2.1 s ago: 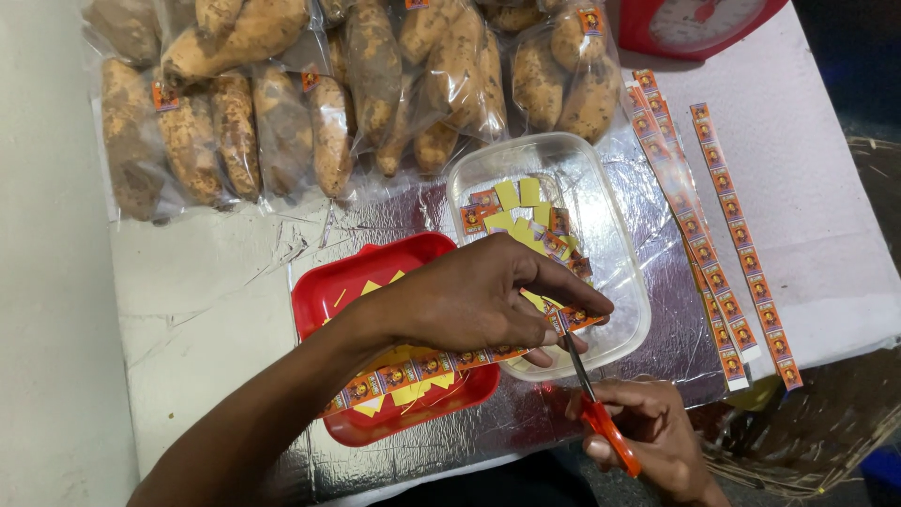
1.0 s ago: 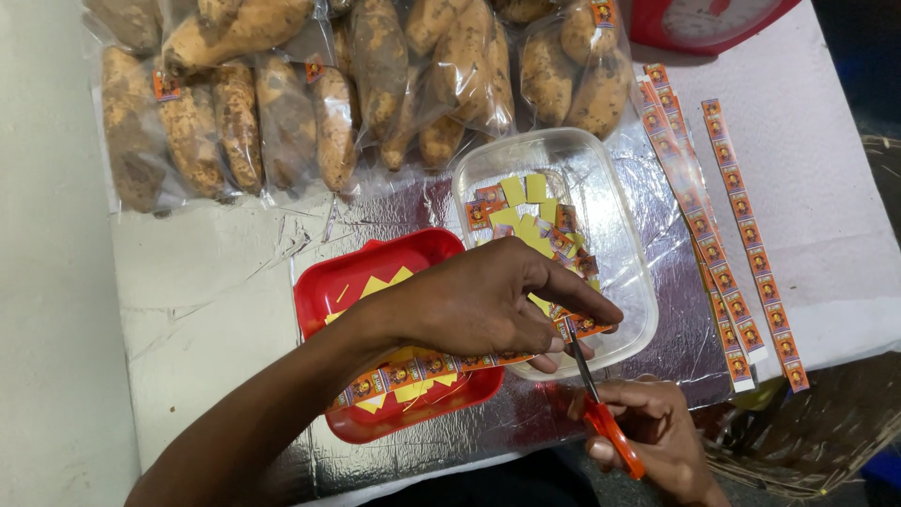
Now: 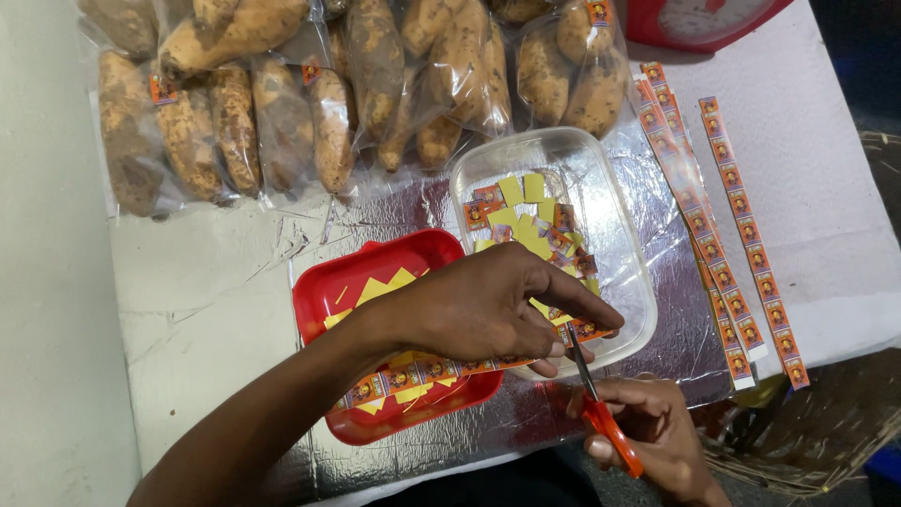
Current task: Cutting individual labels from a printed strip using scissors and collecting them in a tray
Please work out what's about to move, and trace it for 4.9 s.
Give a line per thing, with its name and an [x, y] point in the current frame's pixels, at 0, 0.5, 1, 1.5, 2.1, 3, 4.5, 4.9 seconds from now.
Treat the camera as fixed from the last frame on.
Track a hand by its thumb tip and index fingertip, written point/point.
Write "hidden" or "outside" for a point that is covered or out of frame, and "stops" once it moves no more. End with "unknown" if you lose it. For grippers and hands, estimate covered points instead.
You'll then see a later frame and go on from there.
red-handled scissors: [595, 404] [593, 403] [592, 403] [590, 402] [589, 400] [622, 420] [510, 417] [511, 418]
orange printed label strip: [469, 366] [467, 367] [466, 367] [466, 369] [466, 368] [412, 375] [419, 357] [421, 357]
left hand: [559, 348]/[617, 330] [563, 351]/[616, 331] [541, 342]/[617, 333] [547, 352]/[616, 332] [555, 359]/[616, 332] [573, 325]/[587, 301] [425, 356]/[447, 328] [425, 357]/[449, 327]
right hand: [589, 446]/[570, 416] [581, 442]/[566, 407] [588, 444]/[568, 415] [580, 441]/[563, 409] [577, 439]/[562, 410] [611, 461]/[591, 430] [502, 461]/[490, 423] [503, 461]/[491, 417]

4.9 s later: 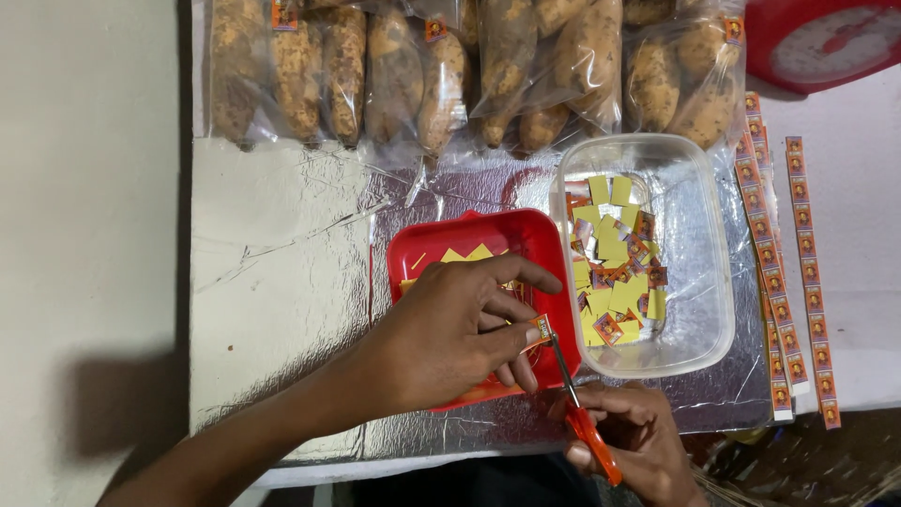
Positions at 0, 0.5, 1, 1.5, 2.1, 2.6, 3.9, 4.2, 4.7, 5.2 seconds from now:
orange printed label strip: [534, 331] [533, 333] [532, 334] [535, 334] [536, 340] [537, 341] [540, 345] [539, 349] stops
left hand: [544, 331]/[563, 307] [542, 334]/[563, 307] [539, 335]/[560, 305] [544, 336]/[566, 303] [539, 346]/[570, 297] [541, 349]/[571, 296] [542, 357]/[575, 301] [535, 362]/[575, 303] stops

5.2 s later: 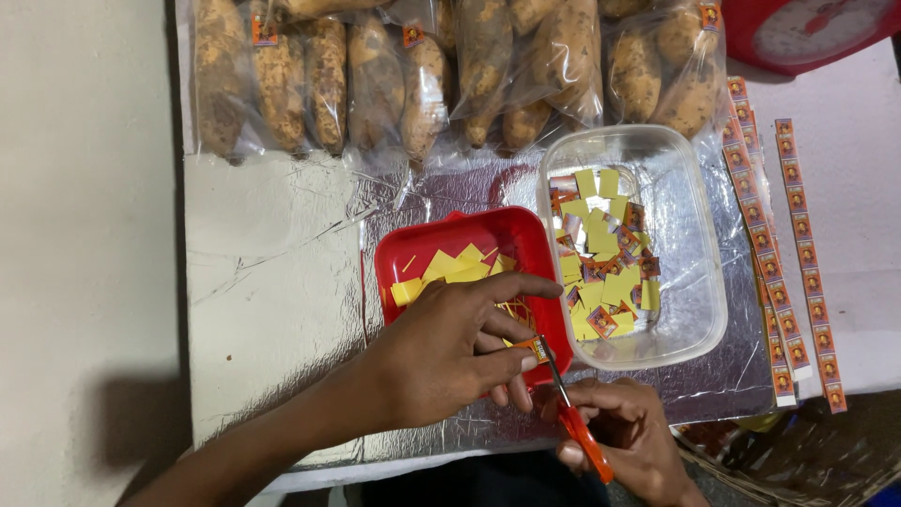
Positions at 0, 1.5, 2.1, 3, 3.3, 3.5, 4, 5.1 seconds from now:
red-handled scissors: [569, 410] [569, 432] [690, 408] [669, 403] stops
orange printed label strip: [529, 348] [423, 377] [582, 335] [565, 347] [564, 348] [562, 348] [567, 349] [570, 354]
left hand: [525, 359]/[566, 299] [505, 321]/[575, 276] [688, 316]/[742, 298] [665, 340]/[718, 315] [667, 340]/[717, 315] [661, 337]/[717, 316] [665, 343]/[720, 316] [670, 347]/[724, 321]
right hand: [557, 448]/[551, 406] [563, 470]/[555, 430] [698, 453]/[649, 412] [663, 442]/[638, 409] [658, 439]/[635, 410] [659, 440]/[636, 409] [662, 438]/[639, 413] [656, 437]/[636, 404]

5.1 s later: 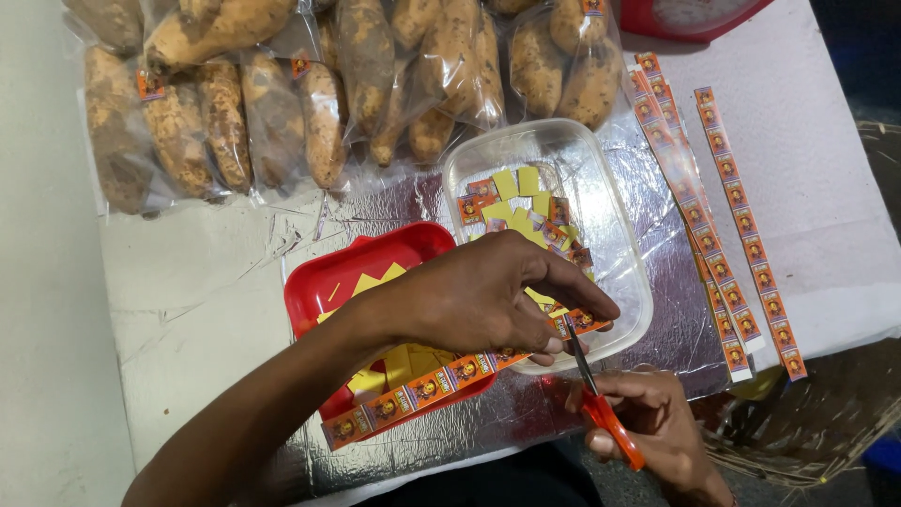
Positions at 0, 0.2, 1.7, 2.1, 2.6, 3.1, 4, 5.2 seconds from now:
red-handled scissors: [595, 399] [595, 397] [593, 396] [594, 396] [592, 394] [609, 403] [600, 404] [510, 419]
orange printed label strip: [466, 372] [468, 371] [470, 373] [471, 374] [472, 374] [473, 368] [421, 360] [334, 417]
left hand: [563, 353]/[613, 319] [563, 351]/[615, 320] [562, 354]/[616, 323] [561, 355]/[616, 327] [557, 354]/[616, 324] [541, 326]/[610, 301] [551, 318]/[547, 303] [414, 363]/[448, 319]
right hand: [587, 438]/[570, 405] [585, 438]/[570, 409] [582, 434]/[569, 408] [587, 437]/[568, 406] [579, 431]/[566, 399] [600, 445]/[581, 420] [593, 447]/[574, 418] [500, 461]/[488, 431]

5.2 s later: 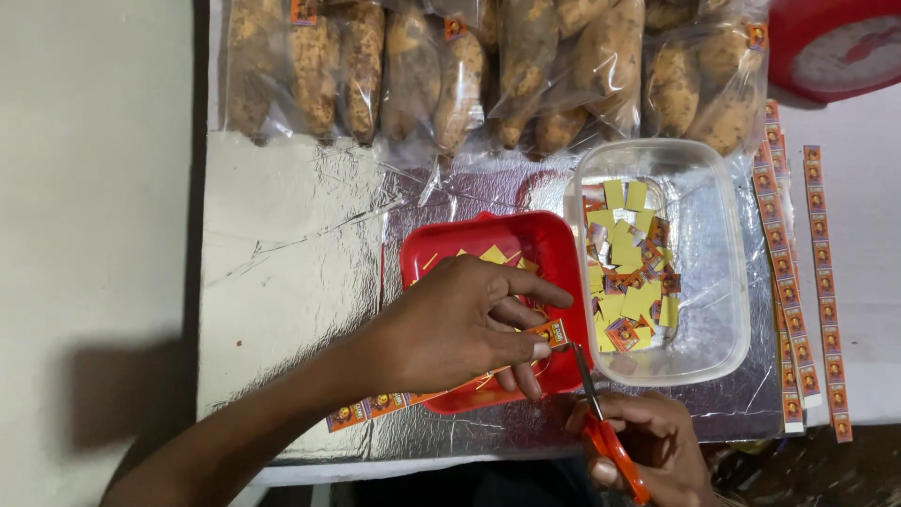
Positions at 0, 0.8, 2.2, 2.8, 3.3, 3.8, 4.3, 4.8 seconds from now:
orange printed label strip: [448, 384] [445, 389] [436, 405] [438, 405] [439, 406] [442, 411] stops
left hand: [552, 348]/[575, 311] [556, 353]/[574, 309] [561, 366]/[580, 312] [559, 362]/[582, 312] [560, 366]/[585, 310] [551, 375]/[587, 315] [560, 371]/[587, 313] [559, 382]/[585, 311]
right hand: [589, 461]/[569, 430] [576, 459]/[566, 423] [576, 466]/[565, 425] [569, 460]/[563, 424] [576, 464]/[566, 427] [571, 462]/[564, 436] [566, 461]/[558, 436] [572, 465]/[566, 420]

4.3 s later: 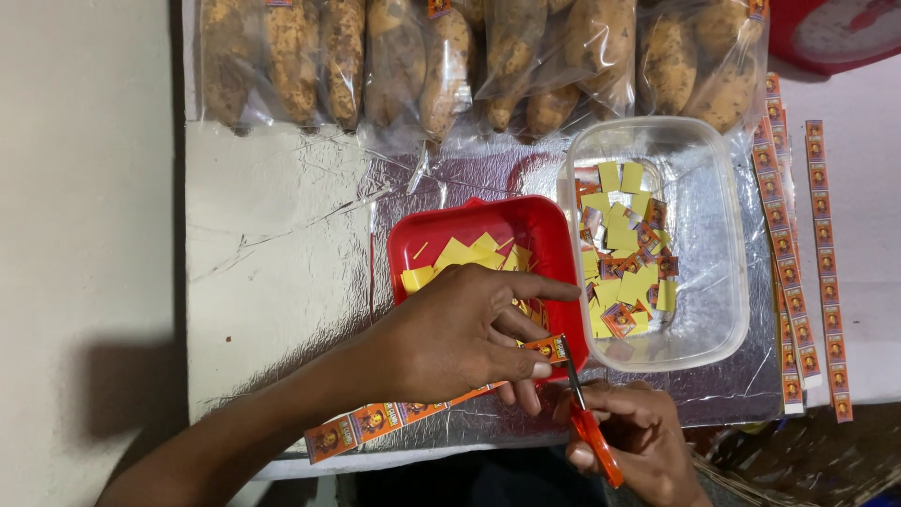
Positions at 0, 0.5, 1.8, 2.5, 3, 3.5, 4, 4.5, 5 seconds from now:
red-handled scissors: [583, 411] [582, 413] [669, 430] [696, 408] [683, 403] stops
orange printed label strip: [439, 403] [439, 407] [543, 388] [623, 339] [612, 339] stops
left hand: [557, 359]/[585, 298] [556, 370]/[583, 297] [624, 343]/[671, 319] [702, 329]/[763, 313] [691, 333]/[747, 314] [688, 335]/[747, 316] [691, 333]/[744, 314] [693, 343]/[748, 322] [694, 345]/[747, 320]
right hand: [565, 448]/[558, 423] [572, 452]/[566, 407] [661, 463]/[640, 437] [696, 447]/[660, 418] [671, 438]/[652, 403] [671, 439]/[651, 402] [664, 433]/[647, 402] stops

